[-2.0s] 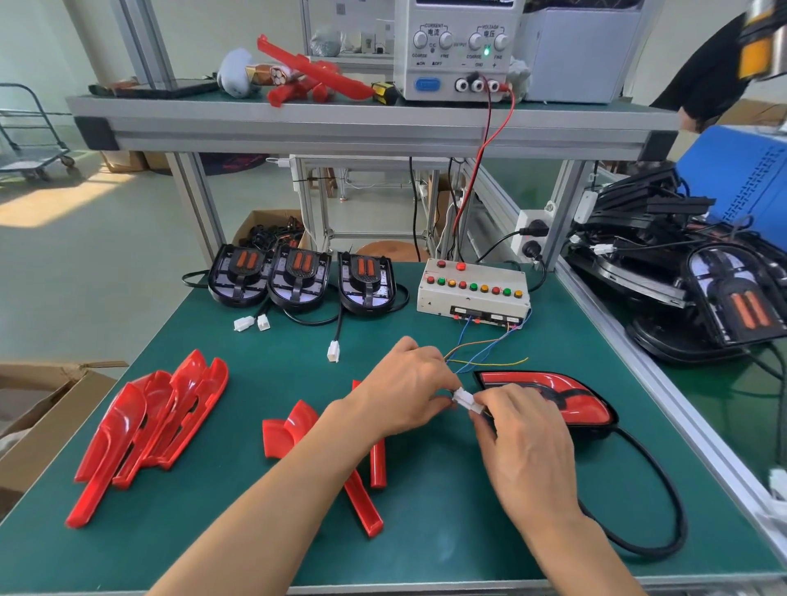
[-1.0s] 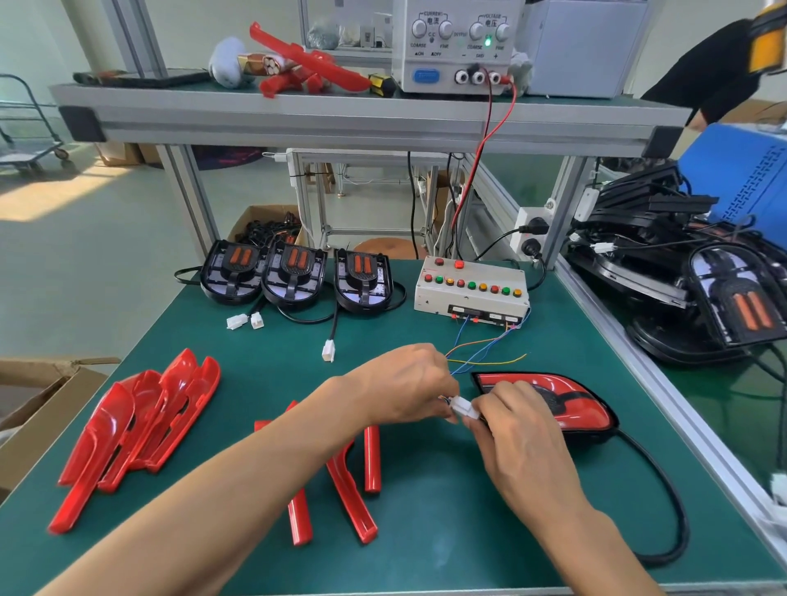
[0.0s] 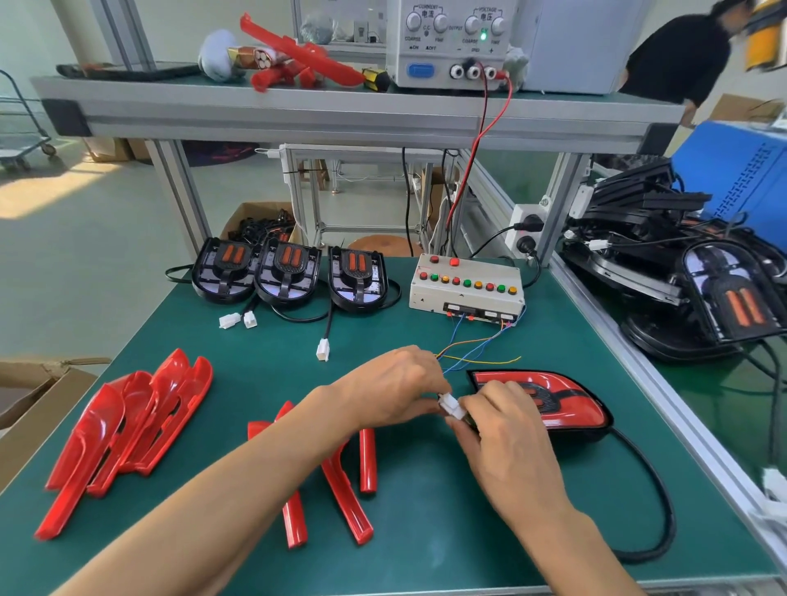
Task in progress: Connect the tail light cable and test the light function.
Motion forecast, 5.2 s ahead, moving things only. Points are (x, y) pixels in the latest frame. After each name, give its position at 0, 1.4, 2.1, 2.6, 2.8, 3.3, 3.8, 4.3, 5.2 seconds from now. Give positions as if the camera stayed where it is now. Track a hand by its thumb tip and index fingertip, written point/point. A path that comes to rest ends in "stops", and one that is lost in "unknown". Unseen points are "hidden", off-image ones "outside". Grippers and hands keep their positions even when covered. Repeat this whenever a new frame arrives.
red and black tail light: (553, 401) (506, 432) (523, 406) (529, 401) (534, 400) (537, 400) (538, 398) (538, 398) (544, 396)
black tail light cable with white plug: (454, 408) (412, 401) stops
white test connector with colored wires: (445, 401) (409, 390) stops
left hand: (449, 404)/(441, 395) (482, 428)/(487, 417) (435, 313)/(439, 302) (425, 300)/(423, 281) (424, 299)/(423, 281) (422, 301)/(422, 280) (428, 308)/(442, 277) (431, 303)/(442, 271) (457, 315)/(474, 284)
right hand: (453, 418)/(467, 417) (556, 431)/(585, 480) (571, 398)/(534, 397) (570, 396)/(534, 395) (573, 397)/(536, 392) (575, 396)/(535, 395) (574, 396)/(535, 389) (574, 397)/(536, 394) (577, 395)/(538, 388)

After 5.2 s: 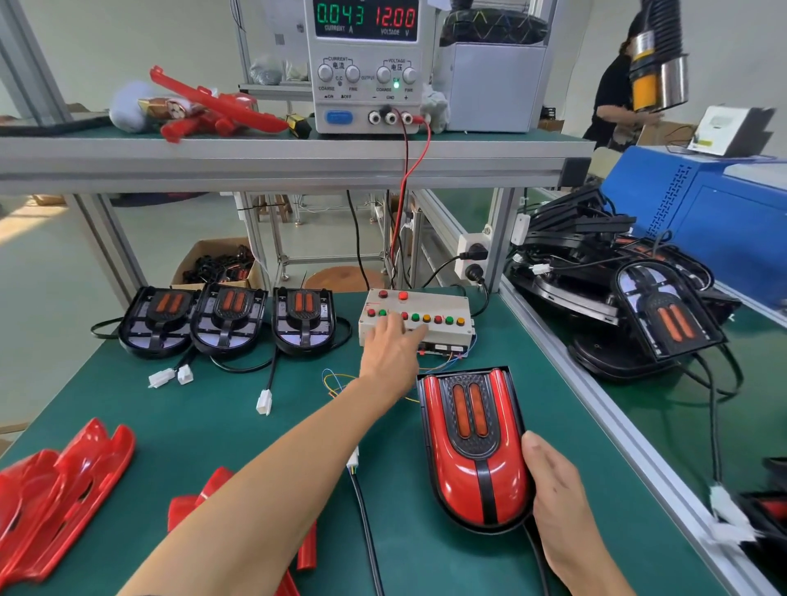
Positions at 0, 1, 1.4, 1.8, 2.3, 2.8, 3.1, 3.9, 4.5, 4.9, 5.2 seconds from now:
red and black tail light: (476, 447) (473, 439) (474, 439) (474, 441) (460, 487) (448, 500) (395, 517) stops
black tail light cable with white plug: (353, 461) (353, 461) (353, 461) (353, 461) (353, 461) (358, 430) (363, 430) hidden hidden hidden (367, 427)
white test connector with colored wires: (350, 443) (350, 443) (350, 443) (350, 443) (350, 443) (357, 419) (362, 419) hidden hidden hidden (366, 417)
left hand: (405, 352)/(421, 319) (427, 352)/(447, 314) (426, 346)/(448, 314) (425, 333)/(436, 323) (350, 396)/(324, 410) (359, 412)/(355, 431) (370, 407)/(364, 426) (360, 425)/(353, 452) (361, 414)/(349, 425) (359, 412)/(348, 425) (367, 392)/(363, 430)
right hand: (522, 433)/(484, 427) (523, 432)/(484, 426) (524, 431)/(486, 430) (524, 431)/(485, 425) (509, 441)/(488, 434) (496, 442)/(482, 447) (396, 448)/(416, 442) (354, 440)/(371, 445) (357, 439)/(369, 438) (351, 440)/(365, 435) (361, 420)/(375, 444)

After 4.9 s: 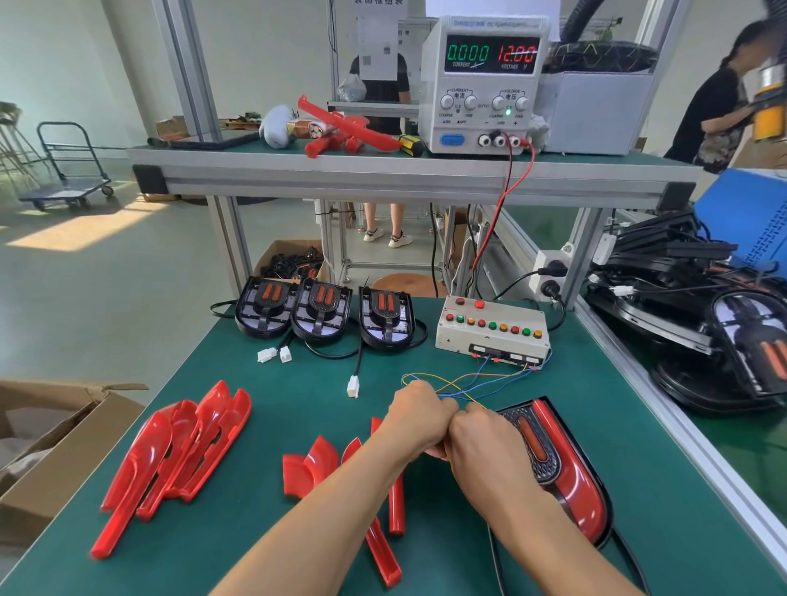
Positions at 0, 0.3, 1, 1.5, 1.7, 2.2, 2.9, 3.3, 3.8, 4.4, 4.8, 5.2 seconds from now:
red and black tail light: (550, 468) (550, 468) (550, 468) (550, 468) (550, 468) (550, 468) (550, 468) (575, 460) (568, 437) (567, 442) (568, 446) (567, 449)
black tail light cable with white plug: hidden (459, 416) (450, 406) (444, 408) (443, 408) (447, 411) (436, 425) hidden hidden hidden hidden hidden
white test connector with colored wires: hidden (455, 409) (445, 395) (440, 398) (441, 398) (444, 402) (434, 416) hidden hidden hidden hidden hidden
left hand: (445, 405)/(435, 414) (454, 386)/(450, 420) (448, 389)/(466, 397) (447, 397)/(458, 399) (449, 390)/(458, 403) (455, 395)/(460, 406) (424, 406)/(445, 416) (483, 339)/(494, 324) (506, 357)/(521, 326) (511, 355)/(527, 326) stops
right hand: (439, 428)/(449, 426) (450, 410)/(460, 435) (443, 401)/(444, 417) (435, 401)/(440, 413) (437, 406)/(444, 410) (441, 405)/(448, 415) (599, 427)/(602, 461) (591, 479)/(576, 471) (596, 474)/(581, 448) (603, 476)/(592, 451) stops

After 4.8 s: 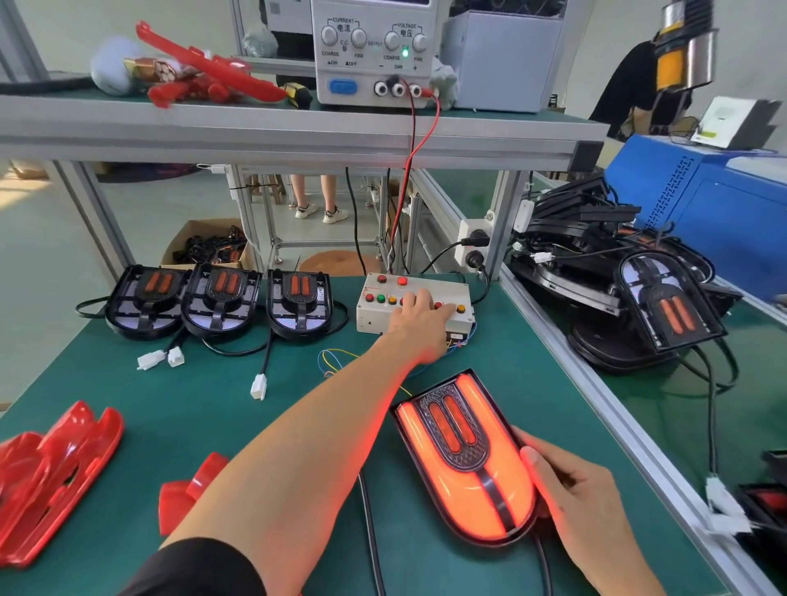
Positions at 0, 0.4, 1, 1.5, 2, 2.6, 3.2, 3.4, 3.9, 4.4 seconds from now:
red and black tail light: (466, 457) (466, 459) (462, 490) (451, 556) (451, 556) (451, 556) (451, 556) (451, 556) (451, 556) (479, 508)
black tail light cable with white plug: hidden hidden (353, 433) (357, 422) (374, 397) (364, 399) (391, 380) (448, 356) (546, 397) hidden
white test connector with colored wires: hidden hidden (352, 420) (357, 411) (372, 386) (365, 386) (371, 438) stops
left hand: (434, 337)/(450, 302) (431, 334)/(451, 299) (331, 373)/(317, 394) (359, 407)/(363, 413) (367, 378)/(385, 394) (366, 387)/(379, 402) (377, 468)/(374, 460) (372, 496)/(375, 470) (387, 403)/(387, 405) (401, 410)/(410, 414)
right hand: (517, 457)/(506, 434) (519, 456)/(509, 431) (526, 449)/(507, 435) (429, 451)/(430, 458) (359, 390)/(372, 426) (353, 397)/(369, 440) (361, 382)/(371, 422) (412, 365)/(419, 380) (503, 383)/(521, 404) (504, 444)/(503, 451)

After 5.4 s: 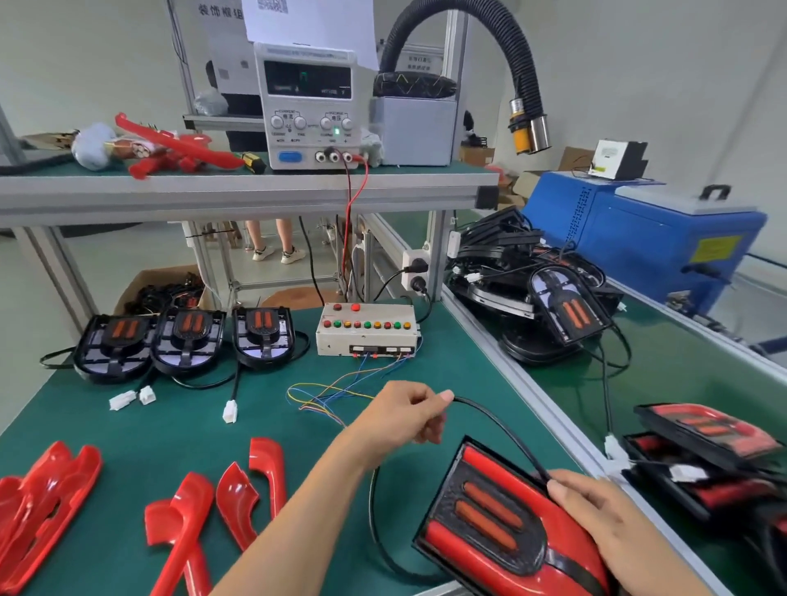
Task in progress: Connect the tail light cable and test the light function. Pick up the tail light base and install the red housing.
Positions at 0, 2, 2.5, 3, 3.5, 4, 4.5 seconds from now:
red and black tail light: (516, 528) (541, 408) stops
black tail light base: (263, 335) (263, 335) (263, 332) (236, 332) (235, 337) (327, 471) (369, 466)
left hand: (451, 393)/(440, 422) (219, 356)/(219, 377) (239, 347)/(236, 354) (185, 351)/(189, 348) (149, 314)/(168, 303) (274, 387)/(306, 379) (285, 446)/(256, 464)
right hand: (545, 488)/(525, 475) (367, 465)/(363, 487) unknown

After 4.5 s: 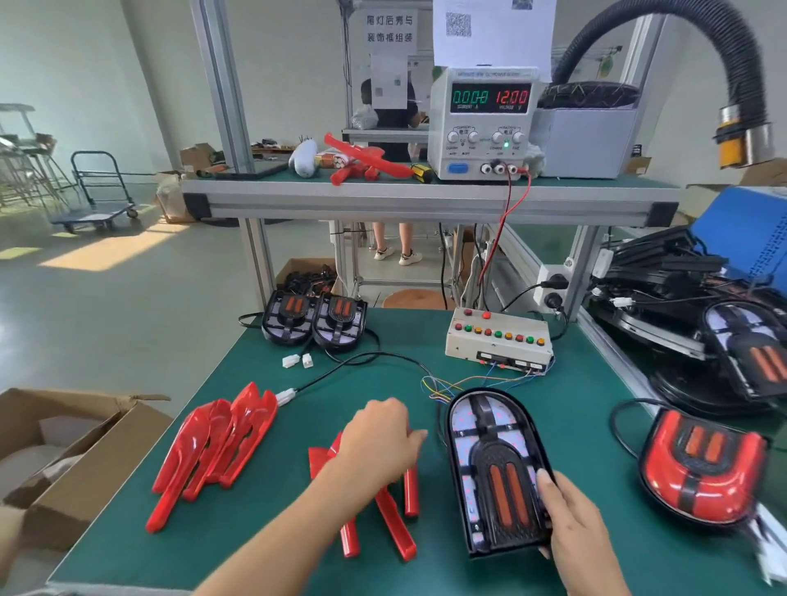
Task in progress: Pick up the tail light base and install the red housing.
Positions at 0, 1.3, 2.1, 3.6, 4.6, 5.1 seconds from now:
black tail light base: (498, 471) (489, 456) (483, 469) (485, 466) (495, 473) (496, 473)
red curved housing piece: (409, 479) (507, 436) (497, 438) (509, 453) (519, 465) (517, 464)
left hand: (423, 430)/(398, 439) (538, 461)/(511, 492) (523, 466)/(495, 481) (490, 407)/(489, 401) (513, 407)/(503, 408) (518, 405)/(506, 405)
right hand: (536, 475)/(513, 485) (544, 470)/(517, 486) (518, 503)/(510, 462) (519, 502)/(517, 450) (515, 415)/(492, 416) (523, 412)/(497, 416)

